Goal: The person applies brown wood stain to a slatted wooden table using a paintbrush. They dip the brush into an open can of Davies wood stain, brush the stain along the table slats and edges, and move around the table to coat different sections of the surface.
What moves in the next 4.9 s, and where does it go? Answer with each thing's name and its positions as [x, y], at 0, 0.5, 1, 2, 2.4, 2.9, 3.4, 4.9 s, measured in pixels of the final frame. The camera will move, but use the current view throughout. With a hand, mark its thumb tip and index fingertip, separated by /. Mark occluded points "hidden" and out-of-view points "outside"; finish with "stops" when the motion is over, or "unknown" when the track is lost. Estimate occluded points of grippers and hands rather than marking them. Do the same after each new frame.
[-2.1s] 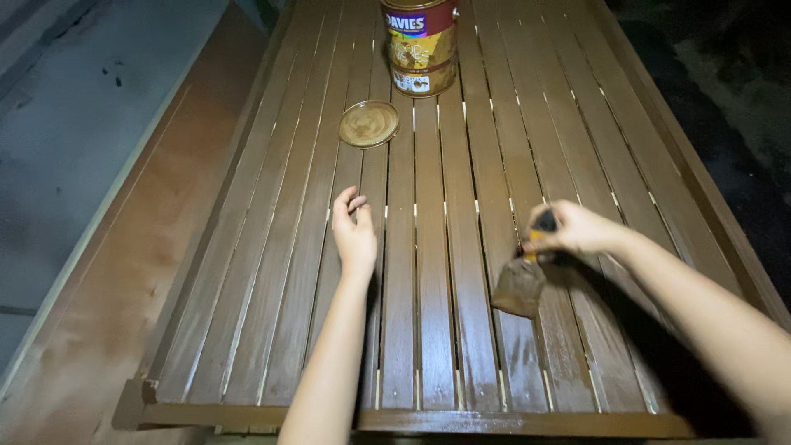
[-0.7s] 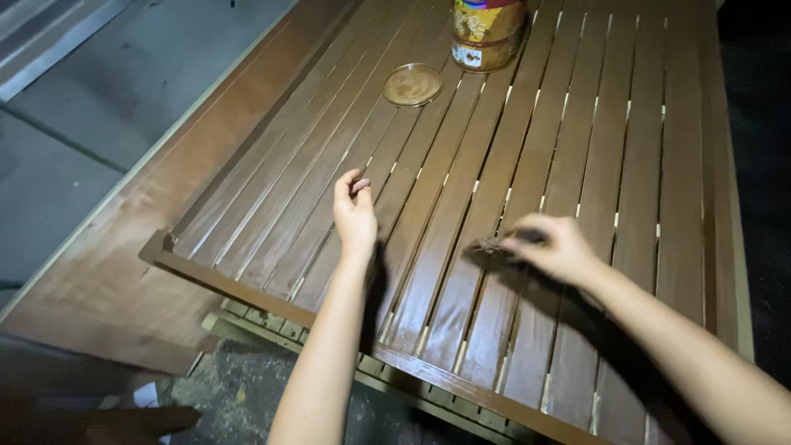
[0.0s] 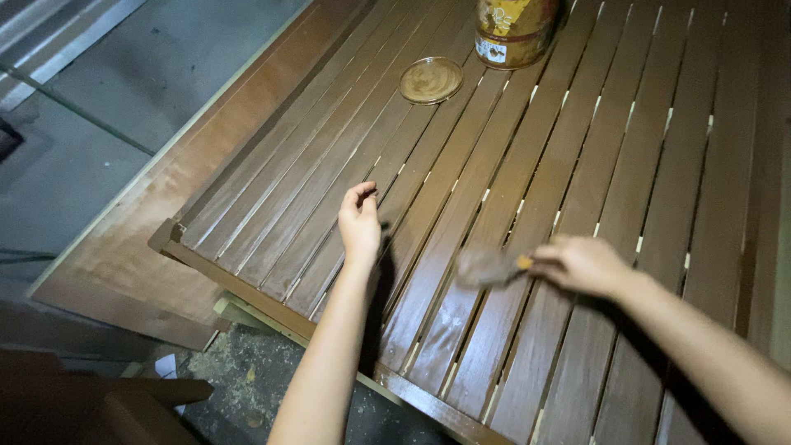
paintbrush with yellow and black handle: [504, 266] [523, 219] [571, 195] [621, 215] [592, 383] [635, 331] [661, 266] [561, 253]
left hand: [370, 193]/[371, 181] [367, 195]/[370, 183] [383, 194]/[385, 183] [423, 194]/[425, 182] [446, 188]/[449, 178] [447, 196]/[452, 185] [441, 192]/[444, 180] [395, 280]/[393, 265]
right hand: [535, 273]/[534, 262] [534, 236]/[538, 228] [581, 213]/[589, 205] [633, 239]/[640, 225] [638, 394]/[638, 391] [661, 363]/[656, 348] [687, 290]/[692, 281] [570, 274]/[566, 262]

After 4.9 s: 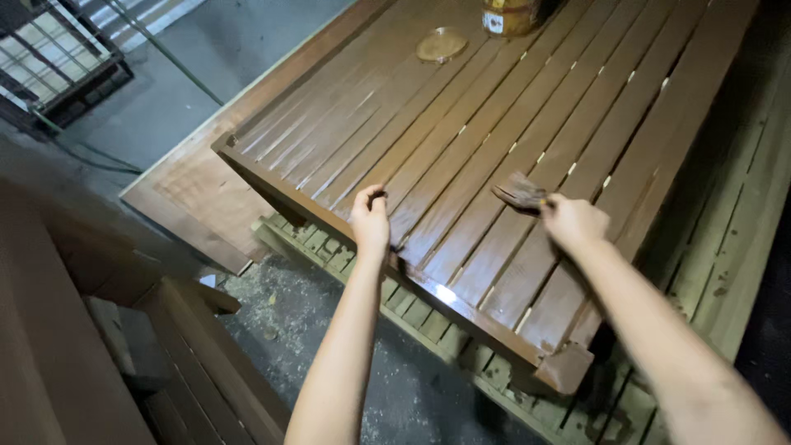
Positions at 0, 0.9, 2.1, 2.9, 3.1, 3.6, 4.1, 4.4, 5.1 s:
paintbrush with yellow and black handle: [529, 198] [498, 283] [563, 190] [518, 164] [566, 122] [489, 201] [529, 123] [468, 201] [454, 197]
left hand: [381, 189]/[382, 179] [394, 218]/[392, 206] [394, 219]/[394, 209] [378, 269]/[374, 257] [379, 273]/[374, 260] [411, 225]/[407, 214] [431, 204]/[423, 195] [421, 198]/[413, 189] [412, 195]/[405, 186]
right hand: [533, 215]/[533, 208] [525, 286]/[522, 275] [583, 205]/[590, 198] [548, 171]/[531, 162] [574, 134]/[575, 133] [515, 204]/[506, 202] [539, 139]/[536, 139] [498, 193]/[488, 196] [478, 195]/[468, 191]

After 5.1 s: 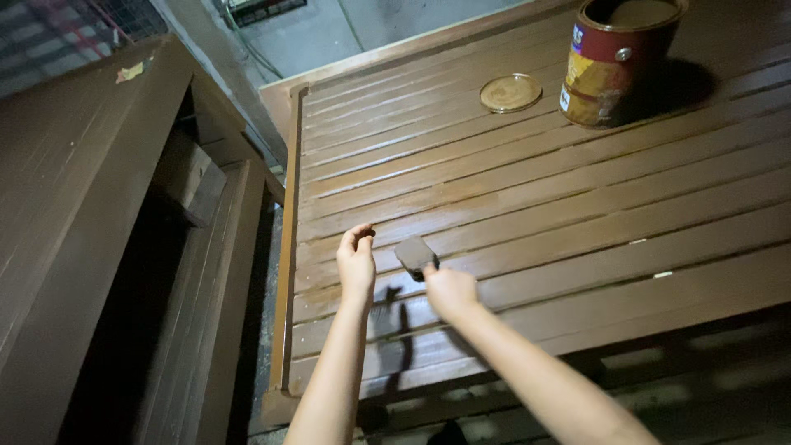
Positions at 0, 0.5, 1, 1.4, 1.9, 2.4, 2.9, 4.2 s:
paintbrush with yellow and black handle: [420, 261] [588, 189] [581, 187] [545, 225] [692, 235] [482, 305] [640, 255] [708, 249]
left hand: [367, 236]/[370, 225] [367, 236]/[371, 226] [390, 227]/[393, 216] [382, 232]/[385, 222] [387, 229]/[392, 217] [401, 237]/[404, 226] [379, 241]/[384, 229] [511, 222]/[511, 208]
right hand: [441, 274]/[440, 264] [579, 209]/[585, 217] [601, 204]/[602, 210] [556, 249]/[559, 250] [695, 256]/[699, 246] [517, 321]/[513, 319] [637, 290]/[639, 287] [734, 251]/[727, 236]

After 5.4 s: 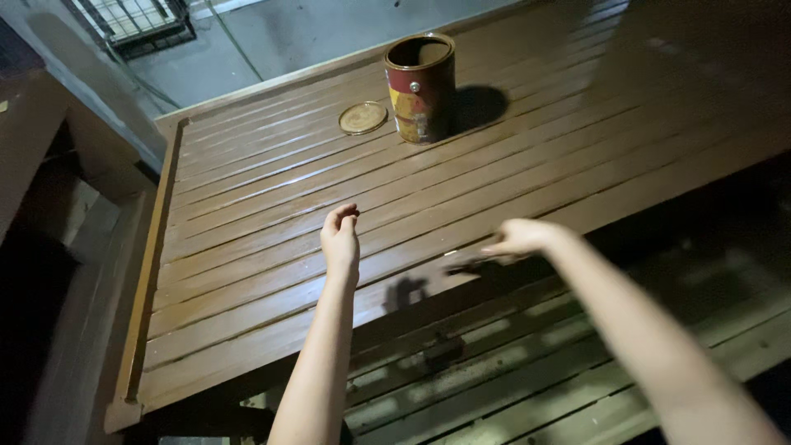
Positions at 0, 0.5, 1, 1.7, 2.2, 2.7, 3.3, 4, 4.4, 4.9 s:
paintbrush with yellow and black handle: [476, 261] [417, 269] [572, 208] [486, 238] [467, 231] [619, 138] [449, 222] [495, 154] [498, 184] [488, 179]
left hand: [352, 211]/[356, 199] [349, 206]/[353, 196] [387, 190]/[390, 180] [347, 204]/[349, 194] [356, 208]/[359, 198] [388, 211]/[390, 201] [357, 216]/[359, 208] [374, 213]/[376, 204] [366, 212]/[367, 205] [365, 213]/[365, 205]
right hand: [482, 263]/[491, 251] [433, 255]/[437, 250] [592, 192]/[598, 184] [424, 268]/[436, 259] [463, 201]/[470, 200] [601, 140]/[621, 138] [428, 206]/[442, 203] [472, 150]/[480, 137] [500, 129]/[504, 146] [456, 155]/[458, 156]

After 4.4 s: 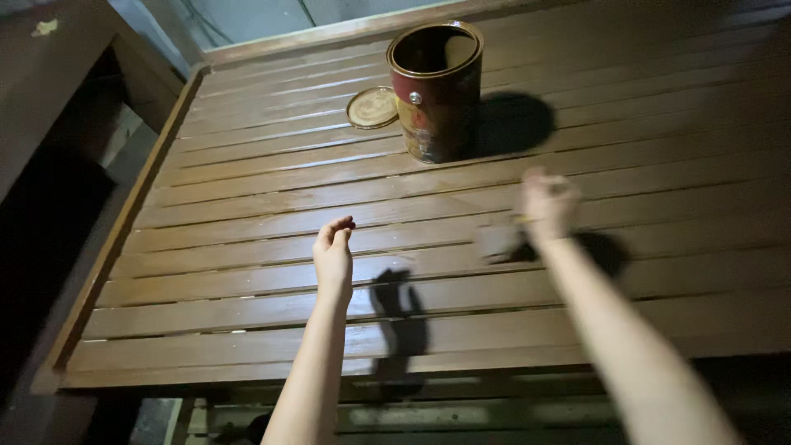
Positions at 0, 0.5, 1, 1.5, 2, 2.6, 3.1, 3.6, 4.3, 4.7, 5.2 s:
paintbrush with yellow and black handle: [509, 232] [502, 219] [497, 207] [571, 191] [648, 173] [538, 175] [589, 172] [639, 169] [537, 157] [470, 171] [382, 189]
left hand: [347, 227]/[351, 217] [348, 225]/[352, 215] [328, 227]/[332, 216] [340, 220]/[344, 209] [347, 224]/[352, 215] [351, 219]/[355, 210] [367, 214]/[370, 205] [374, 206]/[378, 196] [381, 202]/[386, 194] [355, 219]/[359, 209] [302, 230]/[306, 219]
right hand: [532, 165]/[531, 186] [470, 182]/[471, 184] [525, 142]/[528, 154] [500, 114]/[496, 139] [674, 101]/[692, 113] [550, 112]/[554, 122] [497, 147]/[501, 160] [662, 99]/[678, 103] [569, 95]/[571, 109] [558, 127]/[564, 138] [369, 170]/[383, 169]

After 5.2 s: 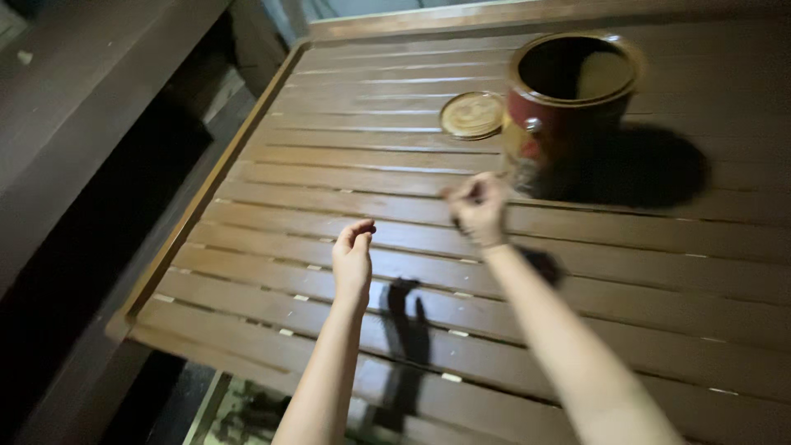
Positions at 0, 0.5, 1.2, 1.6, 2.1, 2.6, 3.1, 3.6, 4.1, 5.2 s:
paintbrush with yellow and black handle: [462, 213] [696, 225] [503, 239] [571, 234] [498, 225] [775, 298] [421, 295] outside [731, 364] outside
left hand: [367, 235]/[373, 224] [359, 239]/[366, 229] [343, 250]/[351, 239] [369, 242]/[377, 232] [361, 238]/[369, 227] [380, 243]/[389, 232] [396, 249]/[407, 238] [481, 268]/[492, 257] [601, 295]/[608, 283] [592, 287]/[602, 278]
right hand: [452, 188]/[469, 190] [753, 209]/[778, 200] [482, 261]/[491, 245] [599, 268]/[601, 253] [494, 233]/[501, 254] [753, 325]/[786, 314] [442, 319]/[442, 308] outside [780, 418]/[775, 394] outside

